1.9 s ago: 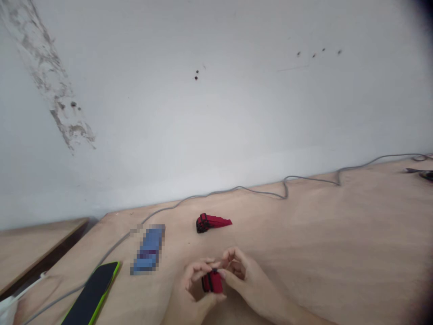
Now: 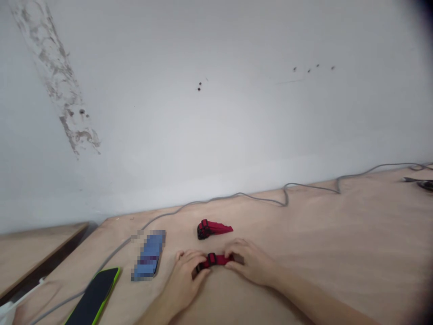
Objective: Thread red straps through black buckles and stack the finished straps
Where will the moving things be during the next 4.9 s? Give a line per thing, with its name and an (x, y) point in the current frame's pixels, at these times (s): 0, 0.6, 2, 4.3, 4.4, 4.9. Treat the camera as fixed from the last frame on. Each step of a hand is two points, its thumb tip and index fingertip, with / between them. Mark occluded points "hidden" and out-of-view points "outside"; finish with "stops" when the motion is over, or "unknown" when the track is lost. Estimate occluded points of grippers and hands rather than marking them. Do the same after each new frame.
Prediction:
red strap: (216, 260) (218, 260) (218, 260) (208, 250) (207, 247) (233, 300)
black rectangular slider buckle: (212, 259) (211, 259) (211, 259) (234, 243) (235, 247) hidden
black rounded loop buckle: (200, 266) (200, 265) (200, 265) (189, 267) (187, 263) (211, 284)
left hand: (208, 268)/(210, 262) (210, 279)/(193, 244) (207, 274)/(194, 247) (195, 261)/(199, 262) (192, 256)/(196, 258) (217, 284)/(221, 284)

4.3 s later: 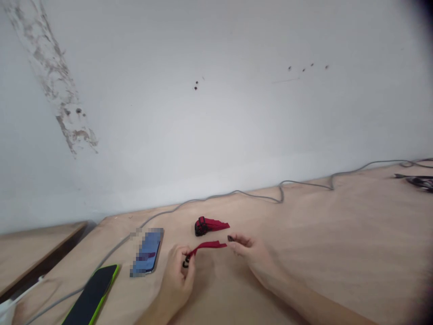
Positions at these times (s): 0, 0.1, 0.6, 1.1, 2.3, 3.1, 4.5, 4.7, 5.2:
red strap: (204, 246) (204, 242) (227, 291) (228, 286) (214, 250) stops
red strap: hidden hidden hidden hidden (206, 222) (223, 272) (235, 271) (229, 261) (228, 275)
black rectangular slider buckle: (231, 238) (232, 242) hidden hidden (233, 271) stops
black rounded loop buckle: (186, 262) (184, 258) (207, 277) (210, 281) (211, 284) stops
black rectangular slider buckle: hidden hidden hidden hidden (201, 222) (214, 272) (216, 271) (227, 270) (229, 274)
black rounded loop buckle: hidden hidden hidden hidden hidden (207, 276) (208, 277) (201, 281) (198, 268)
left hand: (192, 256)/(196, 257) (189, 252)/(193, 253) (213, 277)/(217, 278) (212, 284)/(220, 279) (205, 273)/(200, 254) (212, 280)/(214, 265) (206, 277)/(214, 273) (201, 278)/(208, 277) (201, 271)/(207, 268)
right hand: (227, 243)/(223, 241) (229, 249)/(227, 245) (219, 275)/(215, 272) (223, 273)/(219, 277) (202, 231)/(201, 216) (227, 281)/(229, 277) (217, 283)/(215, 271) (224, 270)/(226, 263) (239, 279)/(231, 261)

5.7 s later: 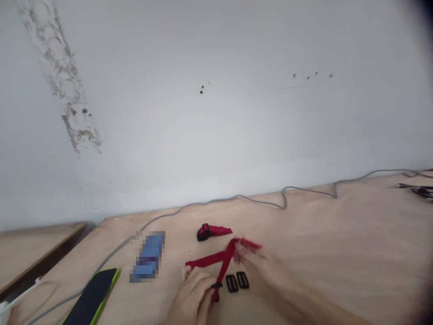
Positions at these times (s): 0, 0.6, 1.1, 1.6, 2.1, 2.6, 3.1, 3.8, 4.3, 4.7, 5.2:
red strap: (230, 250) (210, 259) (216, 257) (216, 257) (216, 257) (216, 257) (216, 257) (216, 257) (216, 257) (216, 257) hidden
red strap: hidden hidden (210, 229) (233, 287) (230, 285) (225, 291) (218, 274) (216, 263) (247, 302) (226, 223) hidden
black rounded loop buckle: (216, 285) (201, 283) (201, 281) (201, 281) (201, 281) (201, 281) (201, 281) (201, 281) (201, 281) hidden hidden
black rectangular slider buckle: hidden hidden (205, 229) (225, 289) (219, 285) (223, 291) (226, 291) (244, 271) (244, 282) (244, 291) (244, 291)
black rounded loop buckle: hidden hidden hidden (215, 294) (210, 288) (210, 293) (213, 297) (192, 274) (225, 309) hidden hidden
left hand: (210, 288)/(220, 286) (197, 286)/(205, 278) (185, 264)/(188, 253) (221, 299)/(224, 283) (212, 294)/(215, 272) (213, 298)/(221, 281) (223, 319)/(218, 275) (194, 272)/(200, 274) (228, 314)/(232, 308) (205, 291)/(219, 289) (211, 296)/(216, 293)
right hand: (237, 239)/(233, 249) (208, 257)/(205, 258) (209, 234)/(204, 225) (238, 297)/(227, 284) (235, 291)/(232, 286) (227, 306)/(222, 283) (223, 309)/(217, 286) (243, 279)/(242, 265) (240, 309)/(234, 302) (221, 210)/(216, 221) (207, 244)/(202, 232)

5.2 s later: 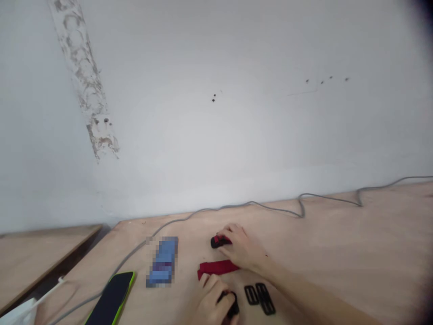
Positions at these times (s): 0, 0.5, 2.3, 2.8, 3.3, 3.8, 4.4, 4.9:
red strap: (224, 239) (241, 254) (267, 294) (236, 273) (262, 314) (264, 242) hidden hidden
black rectangular slider buckle: (219, 239) (232, 253) (244, 302) (265, 294) hidden hidden hidden hidden
black rounded loop buckle: hidden (228, 255) (235, 311) (211, 283) (234, 305) (225, 296) hidden hidden
left hand: (231, 306)/(236, 303) (225, 291)/(228, 276) (230, 306)/(240, 304) (211, 283)/(217, 281) (235, 305)/(242, 302) (213, 297)/(228, 291) (225, 307)/(229, 291) (223, 295)/(227, 285)
right hand: (223, 250)/(216, 238) (239, 260)/(232, 246) unknown

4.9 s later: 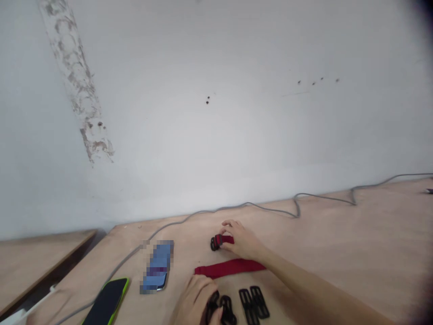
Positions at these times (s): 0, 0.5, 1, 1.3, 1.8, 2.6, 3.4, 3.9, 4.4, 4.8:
red strap: (225, 239) (252, 322) (246, 321) (249, 323) (241, 290) (248, 301) (262, 244) (222, 267) (229, 261) (229, 261)
black rectangular slider buckle: (219, 240) (229, 268) (249, 321) (247, 324) (253, 311) (257, 294) hidden hidden hidden hidden
black rounded loop buckle: (213, 244) (218, 265) (225, 297) outside (233, 318) (214, 298) (225, 314) hidden hidden hidden
black rounded loop buckle: hidden (214, 245) (214, 245) (214, 245) (214, 245) (214, 245) (214, 245) (214, 245) (213, 245) (225, 249)
left hand: (216, 301)/(220, 290) outside/(250, 315) outside/(244, 302) (230, 322)/(242, 312) unknown
right hand: (224, 246)/(220, 237) outside outside outside/(243, 314) outside/(239, 302) outside/(262, 304) (263, 232)/(253, 239) (226, 263)/(222, 266) (225, 249)/(222, 237) (232, 247)/(229, 239)

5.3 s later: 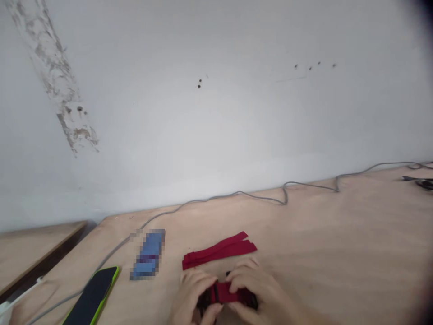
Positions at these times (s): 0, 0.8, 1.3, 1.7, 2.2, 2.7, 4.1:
red strap: (228, 292) (221, 295) (209, 286) (248, 290) (195, 247) (230, 289) (211, 254)
black rectangular slider buckle: (214, 293) (228, 295) (207, 285) (223, 290) (234, 267) hidden hidden
black rounded loop buckle: (204, 299) (208, 299) (197, 295) (210, 306) (181, 264) (199, 276) hidden
left hand: (219, 305)/(219, 282) (215, 298)/(221, 286) (210, 287)/(215, 281) (216, 296)/(221, 291) (187, 264)/(190, 261) (202, 278)/(208, 274) (191, 265)/(200, 257)
right hand: (233, 301)/(234, 299) (222, 320)/(212, 288) (227, 320)/(212, 301) unknown

